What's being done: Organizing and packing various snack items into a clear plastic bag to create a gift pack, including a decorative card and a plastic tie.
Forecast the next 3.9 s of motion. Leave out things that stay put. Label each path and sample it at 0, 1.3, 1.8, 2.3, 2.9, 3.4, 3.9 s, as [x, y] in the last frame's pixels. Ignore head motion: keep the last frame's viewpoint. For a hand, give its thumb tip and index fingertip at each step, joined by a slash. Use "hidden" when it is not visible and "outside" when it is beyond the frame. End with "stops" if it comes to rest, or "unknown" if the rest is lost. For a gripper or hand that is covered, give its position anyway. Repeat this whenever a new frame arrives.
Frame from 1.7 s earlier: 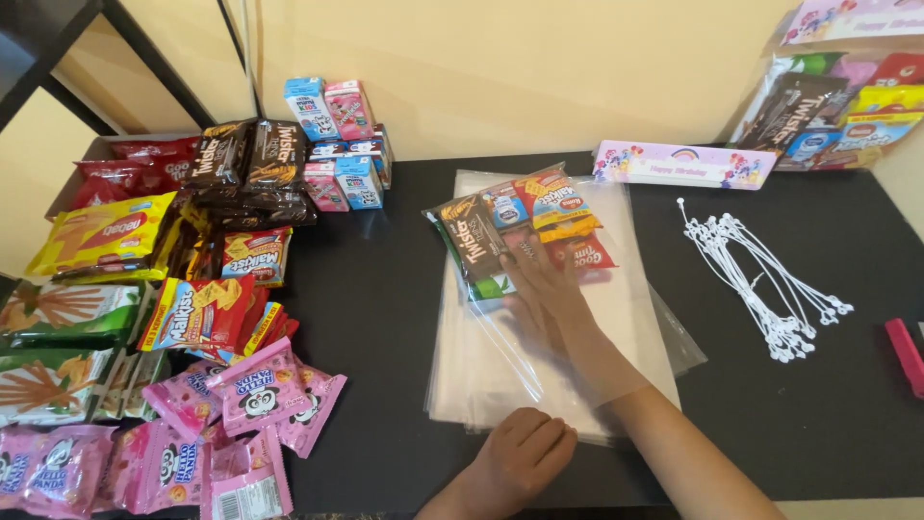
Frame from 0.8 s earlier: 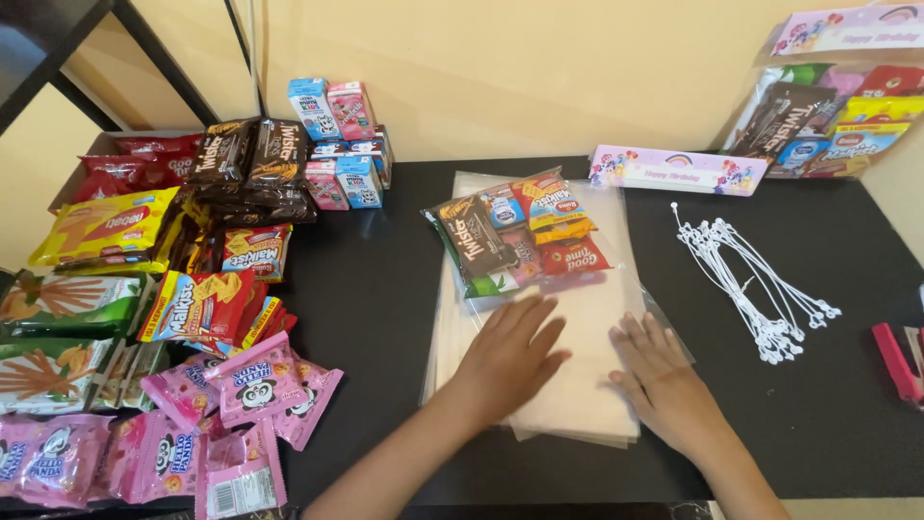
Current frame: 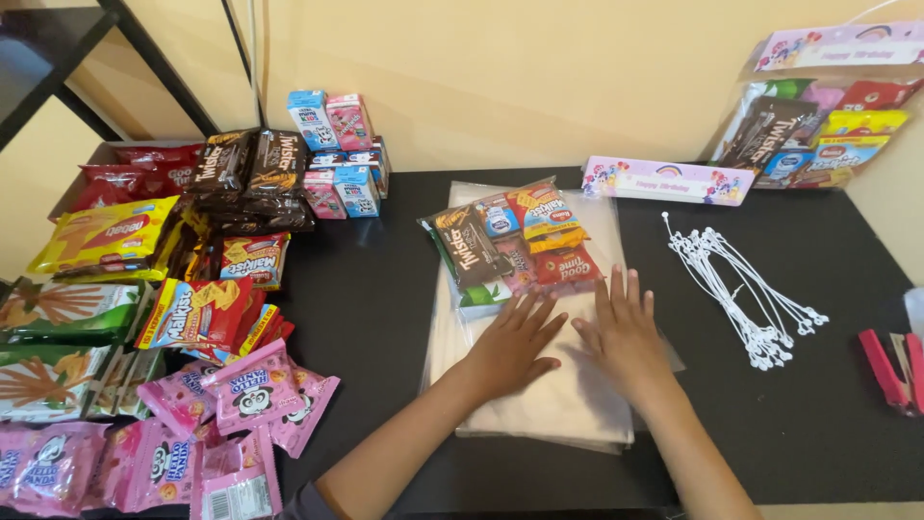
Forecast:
left hand: [563, 364]/[563, 317] [554, 371]/[560, 328] [552, 369]/[544, 319] [554, 381]/[548, 327] [556, 382]/[548, 328] [555, 383]/[551, 326] [597, 294]/[638, 276]
right hand: [576, 323]/[598, 283] [567, 326]/[593, 292] [565, 329]/[594, 292] [586, 327]/[612, 295] [585, 326]/[610, 297] [636, 334]/[668, 308] [663, 342]/[685, 310]

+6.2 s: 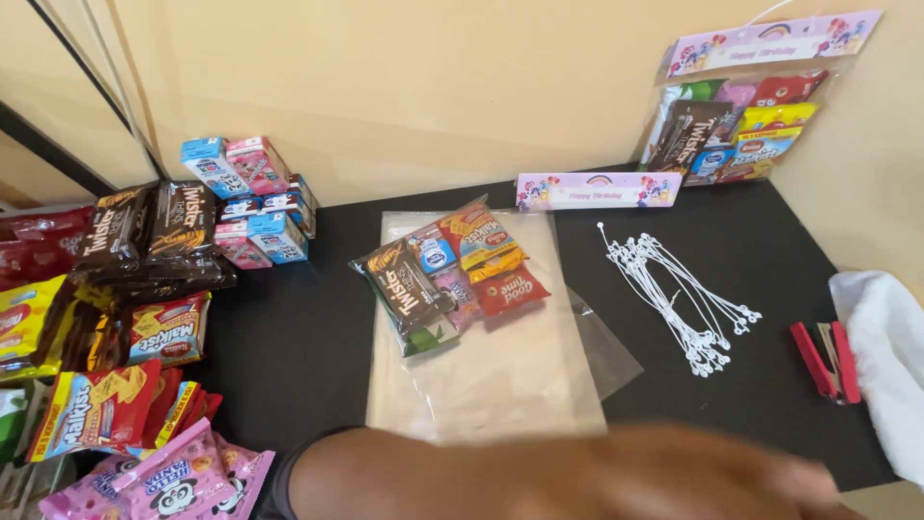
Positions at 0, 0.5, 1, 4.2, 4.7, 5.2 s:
pink Happy Birthday pony header card: [598, 191] [598, 191] [598, 191] [590, 193] [590, 191] [603, 146]
left hand: outside [797, 519]/outside [591, 376]/[598, 373] [530, 193]/[547, 179] [533, 209]/[546, 173] [540, 177]/[546, 139]

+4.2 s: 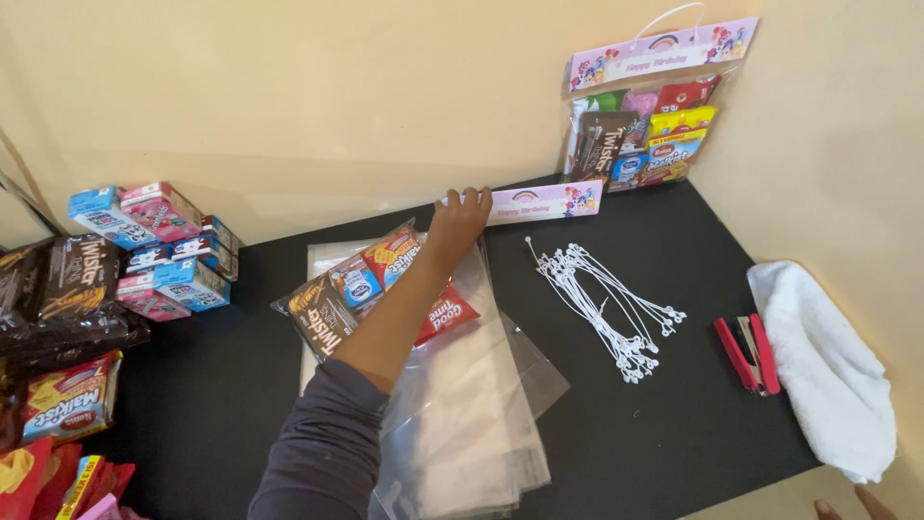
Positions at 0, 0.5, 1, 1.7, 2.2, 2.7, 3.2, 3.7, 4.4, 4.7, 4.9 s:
pink Happy Birthday pony header card: [525, 204] [527, 200] [530, 157] [496, 366] [360, 304] [258, 288] [255, 289] [312, 297] [340, 322] [352, 336] [362, 356]
white plastic tie: hidden hidden hidden hidden hidden hidden [618, 296] [635, 265] [624, 245] [552, 294] [543, 311]
left hand: [470, 207]/[483, 192] [476, 222]/[484, 186] [476, 191]/[476, 155] [390, 388]/[406, 333] [307, 367]/[242, 252] [308, 289]/[316, 285] [295, 291]/[288, 277] [332, 299]/[343, 284] [355, 311]/[351, 265] [370, 318]/[391, 291] [384, 339]/[401, 309]

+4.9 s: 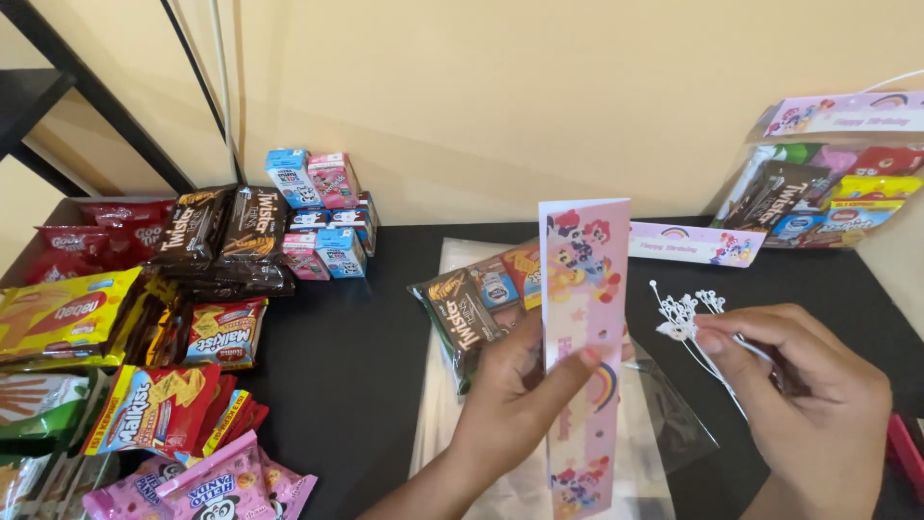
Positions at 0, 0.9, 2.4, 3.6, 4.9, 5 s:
pink Happy Birthday pony header card: [583, 364] [606, 392] [616, 392] [618, 382] [619, 374] [620, 374]
white plastic tie: [765, 360] [740, 399] [721, 426] [723, 427] [703, 423] [702, 425]
left hand: [591, 350]/[597, 322] [618, 402]/[635, 367] [625, 401]/[626, 376] [628, 398]/[623, 355] [620, 404]/[618, 348] [619, 404]/[617, 350]
right hand: [705, 334]/[705, 323] [677, 371]/[679, 359] [655, 391]/[674, 374] [662, 386]/[678, 371] [640, 394]/[661, 385] [642, 393]/[658, 388]

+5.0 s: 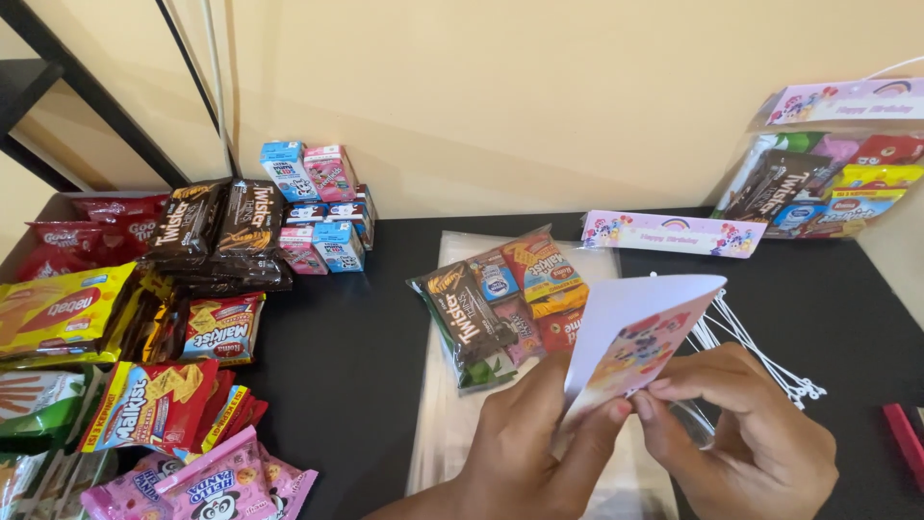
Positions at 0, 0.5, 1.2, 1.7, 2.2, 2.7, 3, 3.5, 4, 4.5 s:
pink Happy Birthday pony header card: [618, 373] [616, 373] [556, 362] [493, 333] [557, 340] [565, 336] [547, 313] [546, 313] stops
white plastic tie: [702, 423] [696, 429] [675, 392] [645, 372] [687, 280] [686, 274] [692, 281] [682, 275] [666, 267] [668, 270]
left hand: [618, 403]/[615, 348] [611, 402]/[609, 361] [569, 354]/[581, 350] [513, 315]/[511, 305] [587, 368]/[521, 273] [583, 351]/[475, 247] [580, 361]/[480, 267] [587, 360]/[474, 268] [574, 357]/[459, 267] [593, 378]/[485, 254]
right hand: [641, 391]/[657, 386] [639, 403]/[682, 386] [656, 396]/[679, 359] [686, 421]/[670, 404] [674, 382]/[662, 372] [648, 386]/[644, 385] [640, 383]/[634, 377] [629, 379]/[638, 366] [615, 380]/[633, 359] [613, 375]/[636, 357]

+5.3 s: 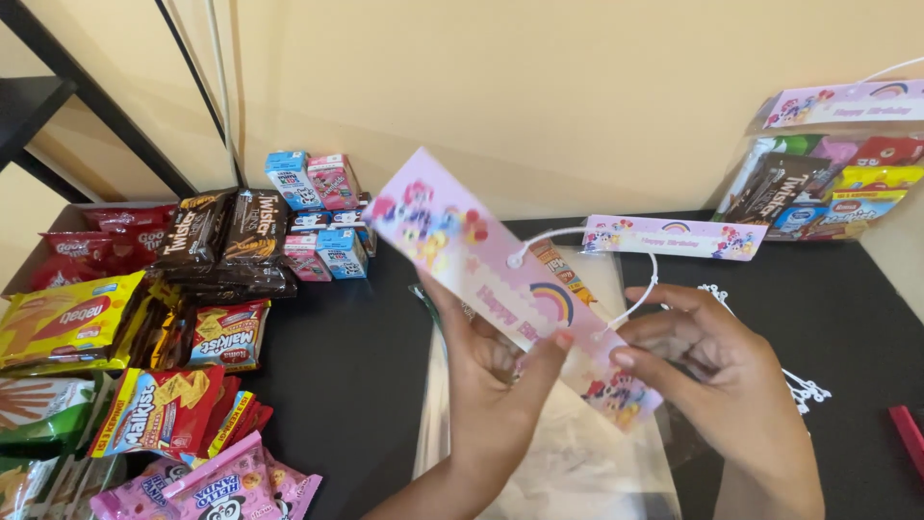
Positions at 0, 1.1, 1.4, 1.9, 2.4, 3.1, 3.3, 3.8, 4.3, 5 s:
pink Happy Birthday pony header card: [520, 295] [521, 311] [513, 310] [519, 316] [511, 372] [542, 424] [568, 419] [610, 402] [540, 339] [670, 227]
white plastic tie: [632, 240] [593, 288] [583, 274] [602, 269] [653, 353] [709, 422] [732, 438] [762, 456] [716, 329] [772, 171]
left hand: [556, 330]/[432, 262] [511, 289]/[476, 256] [503, 286]/[463, 256] [505, 295]/[463, 261] [529, 365]/[518, 351] [564, 449]/[549, 413] [547, 489]/[573, 432] [621, 472]/[636, 462] [576, 377]/[534, 330] [501, 283]/[480, 238]
right hand: [622, 366]/[634, 301] [606, 352]/[608, 314] [589, 351]/[590, 311] [606, 354]/[617, 310] [621, 370]/[634, 328] [611, 362]/[616, 339] [621, 359]/[625, 341] [662, 342]/[656, 332] [652, 348]/[663, 323] [735, 288]/[757, 250]

